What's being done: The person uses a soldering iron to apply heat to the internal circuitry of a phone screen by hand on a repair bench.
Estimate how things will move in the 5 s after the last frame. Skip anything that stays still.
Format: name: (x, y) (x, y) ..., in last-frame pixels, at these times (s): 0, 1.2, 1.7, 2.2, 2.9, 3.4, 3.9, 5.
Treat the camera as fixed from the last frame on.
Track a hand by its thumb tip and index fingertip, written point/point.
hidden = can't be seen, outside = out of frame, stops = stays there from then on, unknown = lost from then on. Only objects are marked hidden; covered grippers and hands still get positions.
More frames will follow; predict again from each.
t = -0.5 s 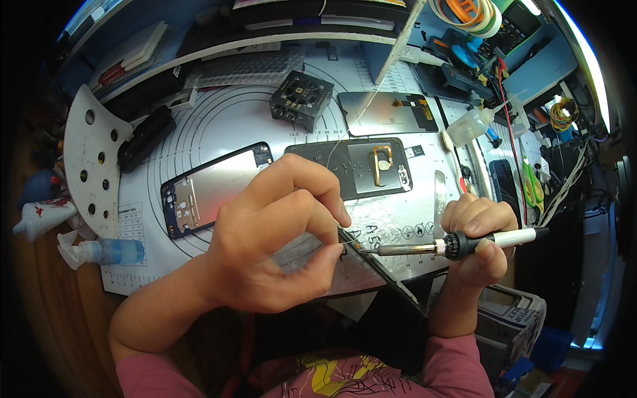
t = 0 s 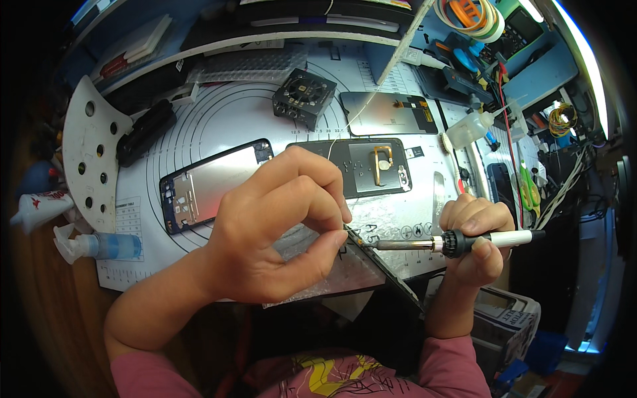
soldering iron with black and white handle: (456, 244) (456, 243) (455, 241) (454, 244) (453, 247) (451, 247) (464, 242) (556, 256)
thin black phone screen assembly: (384, 269) (384, 268) (385, 269) (385, 269) (385, 270) (385, 270) (387, 271) (354, 237)
left hand: (327, 233)/(326, 229) (329, 231)/(331, 229) (337, 228)/(337, 220) (341, 228)/(336, 220) (343, 229)/(335, 223) (343, 230)/(334, 223) (343, 230)/(336, 224) (316, 179)/(312, 173)
right hand: (479, 249)/(469, 226) (477, 250)/(469, 226) (473, 248)/(468, 224) (473, 254)/(465, 229) (469, 260)/(464, 234) (467, 261)/(464, 235) (486, 252)/(478, 228) (561, 242)/(558, 241)

